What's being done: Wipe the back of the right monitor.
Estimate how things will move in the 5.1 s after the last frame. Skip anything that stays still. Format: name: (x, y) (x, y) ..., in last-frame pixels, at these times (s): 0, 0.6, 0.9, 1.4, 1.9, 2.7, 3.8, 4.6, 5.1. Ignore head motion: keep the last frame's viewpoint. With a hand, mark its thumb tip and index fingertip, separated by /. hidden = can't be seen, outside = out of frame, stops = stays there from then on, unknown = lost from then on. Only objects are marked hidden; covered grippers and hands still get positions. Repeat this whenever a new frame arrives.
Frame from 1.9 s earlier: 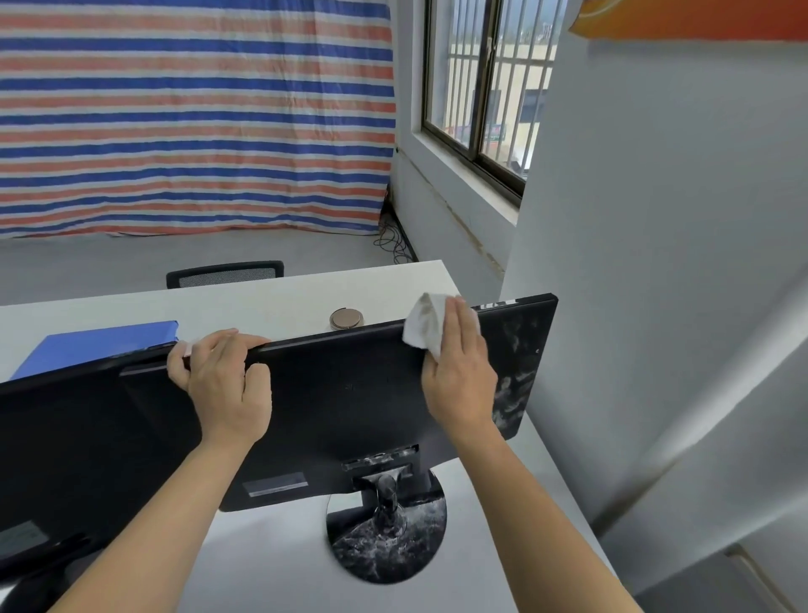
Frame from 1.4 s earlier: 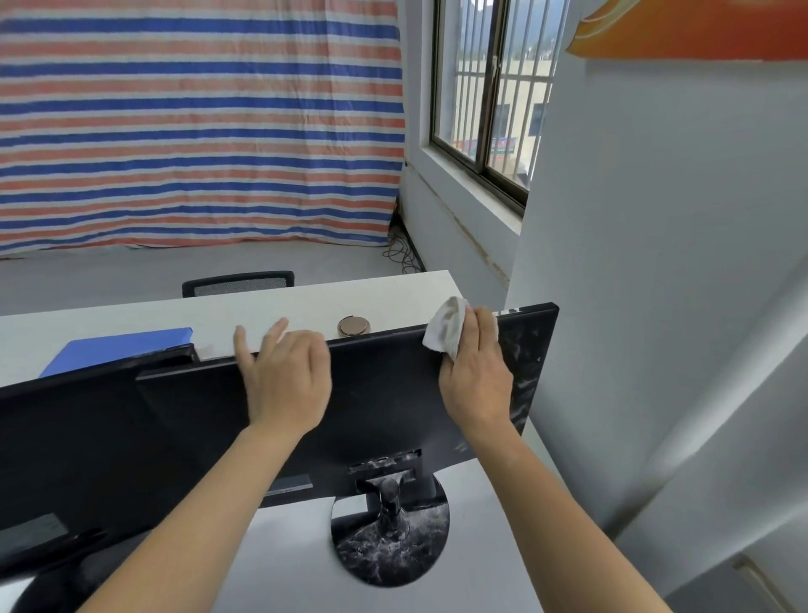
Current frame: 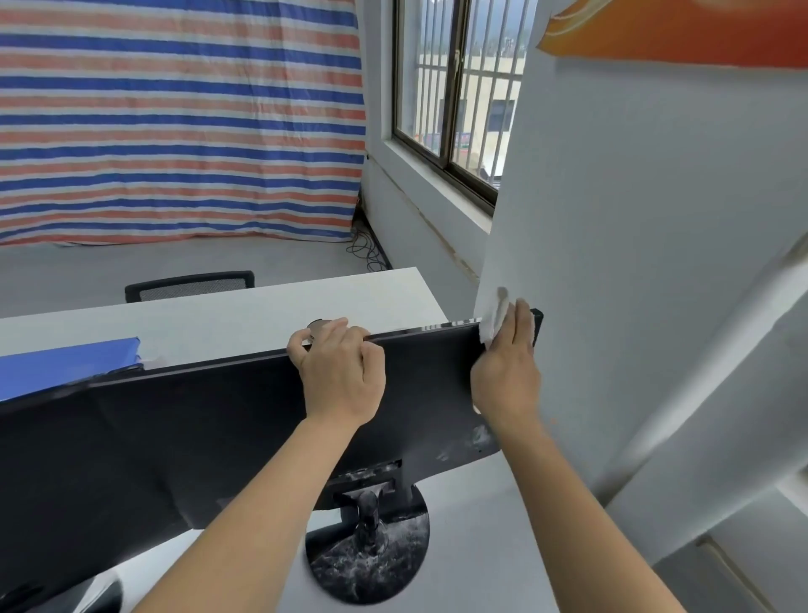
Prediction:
white wiping cloth: (492, 324) (490, 405) (498, 387) (430, 361) (438, 383) (423, 476) (421, 485) (342, 501) (408, 408)
black Samsung monitor with round base: (338, 421) (339, 422) (338, 422) (342, 418) (341, 420) (349, 426) (361, 418) (343, 420) (336, 425)
left hand: (359, 341)/(365, 349) (361, 350)/(363, 352) (356, 349)/(363, 349) (352, 350)/(359, 348) (355, 353)/(362, 348) (356, 356)/(359, 354) (353, 356)/(357, 349) (360, 353)/(359, 346) (341, 329)/(363, 343)
right hand: (498, 353)/(516, 301) (472, 409)/(503, 399) (487, 394)/(526, 377) (426, 406)/(470, 359) (417, 416)/(481, 380) (437, 464)/(438, 456) (430, 481)/(431, 465) (361, 484)/(364, 473) (404, 455)/(421, 395)

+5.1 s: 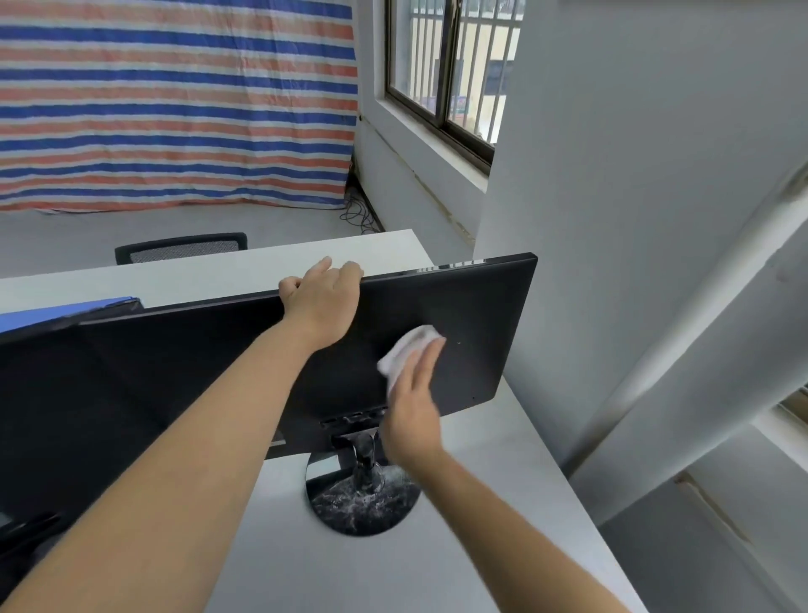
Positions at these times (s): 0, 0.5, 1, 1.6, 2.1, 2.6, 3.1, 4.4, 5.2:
white wiping cloth: (405, 350) (505, 291) (383, 479) (340, 442) (341, 444) (345, 427) (397, 427) (407, 469) (410, 464)
left hand: (338, 269)/(360, 285) (353, 269)/(356, 265) (273, 325)/(263, 287) (270, 333)/(258, 295) stops
right hand: (402, 395)/(417, 338) (494, 340)/(527, 288) (378, 468)/(375, 482) (349, 454)/(343, 443) (364, 451)/(337, 444) (365, 435)/(354, 419) (414, 423)/(419, 435) (416, 442)/(392, 447) (410, 442)/(410, 453)

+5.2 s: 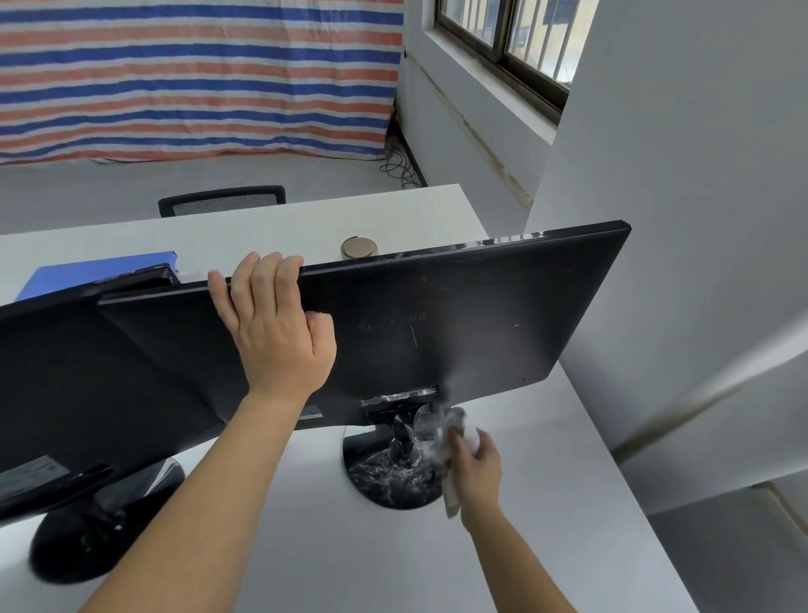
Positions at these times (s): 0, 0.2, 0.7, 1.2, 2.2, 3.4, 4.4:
white wiping cloth: (452, 450) (418, 418) (433, 418) (409, 404) (439, 388) stops
left hand: (302, 309)/(292, 263) (302, 310)/(293, 263) (303, 310)/(293, 264) (305, 309)/(293, 264) (357, 281)/(299, 271) (327, 287)/(304, 271) (326, 295)/(305, 274)
right hand: (453, 426)/(453, 437) (414, 421)/(415, 419) (447, 410)/(452, 418) (406, 427)/(403, 422) (434, 395)/(438, 387) (434, 395)/(441, 389) (429, 402)/(438, 385)

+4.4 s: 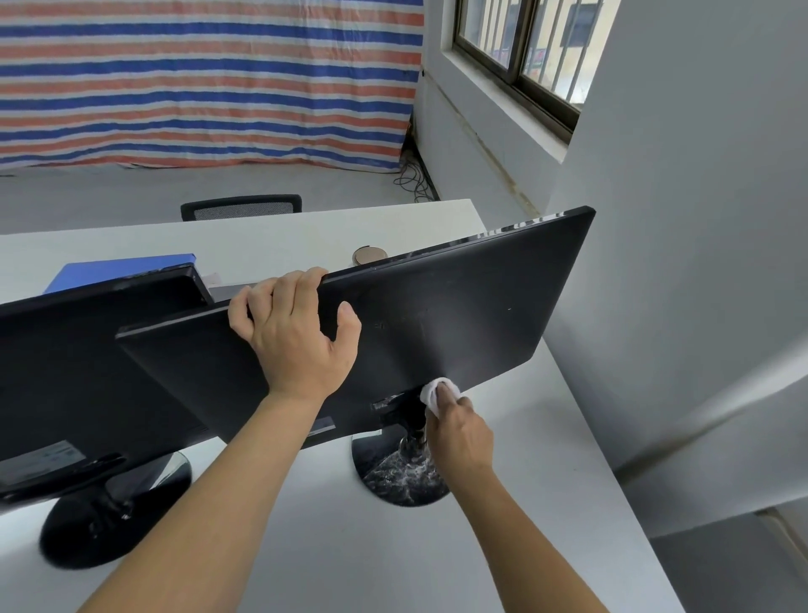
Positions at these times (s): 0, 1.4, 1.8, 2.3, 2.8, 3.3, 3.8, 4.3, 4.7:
white wiping cloth: (437, 393) (427, 394) (384, 412) (379, 419) (382, 423) (384, 417) (383, 424) (361, 432) (373, 439)
left hand: (338, 298)/(319, 278) (334, 299)/(321, 276) (333, 300)/(320, 276) (330, 303)/(316, 276) (324, 306)/(317, 274) (321, 306)/(312, 274) (319, 306)/(311, 274) (320, 304)/(310, 271) (315, 309)/(306, 273)
right hand: (432, 408)/(441, 392) (423, 415)/(419, 395) (384, 438)/(380, 410) (383, 428)/(376, 404) (369, 436)/(378, 400) (384, 425)/(383, 397) (388, 422)/(370, 405) (362, 444)/(342, 431) (381, 453)/(368, 449)

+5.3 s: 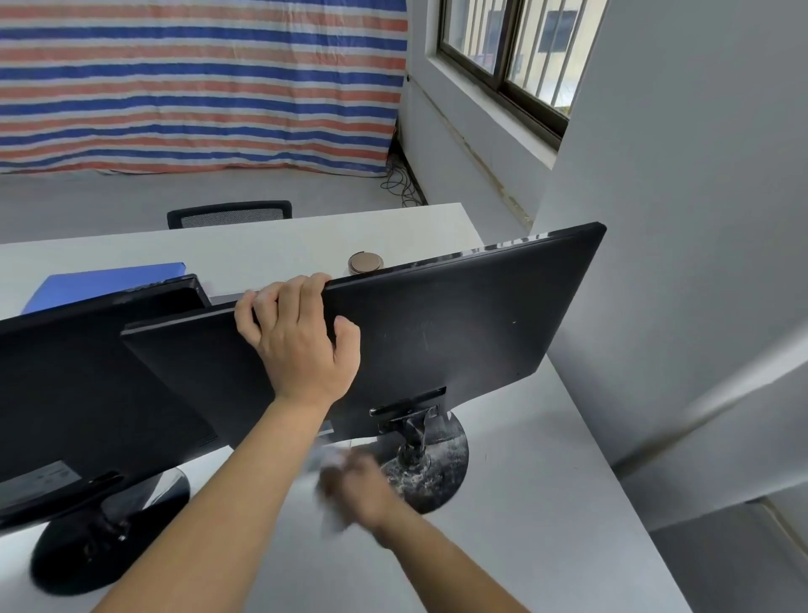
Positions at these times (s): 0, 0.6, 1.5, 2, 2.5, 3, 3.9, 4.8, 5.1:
white wiping cloth: (328, 480) (376, 457) (426, 403) (427, 402) (370, 415) (377, 420) (458, 460) (463, 419) (425, 422)
left hand: (335, 316)/(323, 283) (329, 324)/(319, 286) (332, 322)/(321, 286) (332, 324)/(321, 286) (333, 325)/(319, 286) (335, 322)/(320, 284) (334, 320)/(319, 283) (410, 459)/(412, 431) (408, 459)/(410, 425)
right hand: (326, 469)/(309, 465) (379, 451)/(364, 454) (426, 415)/(415, 410) (427, 411)/(421, 408) (354, 423)/(366, 438) (360, 425)/(364, 430) (469, 432)/(438, 457) (463, 415)/(460, 421) (415, 446)/(417, 440)

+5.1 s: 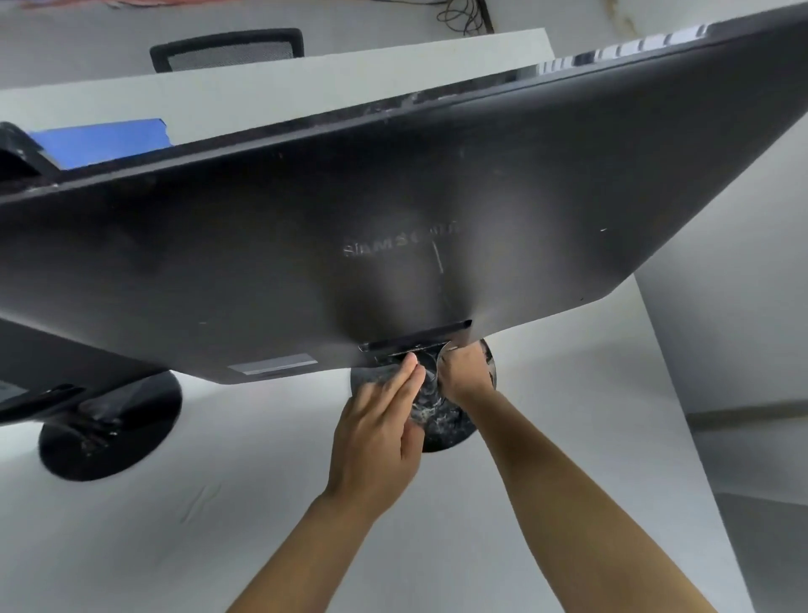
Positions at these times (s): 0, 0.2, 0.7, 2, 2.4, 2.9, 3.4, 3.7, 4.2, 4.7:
white wiping cloth: (446, 355) (458, 358) hidden (473, 381) (442, 443) (457, 429) (437, 441) (436, 467) (327, 493) (419, 452)
black Samsung monitor with round base: (385, 246) (386, 249) (389, 248) (391, 249) (392, 251) (393, 245) (374, 269) (371, 270) (375, 266) (367, 270)
left hand: (410, 415)/(419, 368) (407, 421)/(418, 371) (430, 408)/(415, 377) (417, 392)/(419, 377) (417, 393)/(417, 375) (281, 390)/(284, 368) (284, 433)/(274, 429) (273, 444)/(275, 433) (212, 461)/(209, 441) (212, 477)/(212, 455)
right hand: (430, 382)/(432, 378) (446, 382)/(439, 384) (483, 340)/(471, 341) (486, 366)/(485, 357) (450, 443)/(443, 423) (462, 429)/(461, 419) (451, 434)/(452, 427) (442, 460)/(446, 441) (331, 471)/(327, 456) (426, 449)/(431, 435)

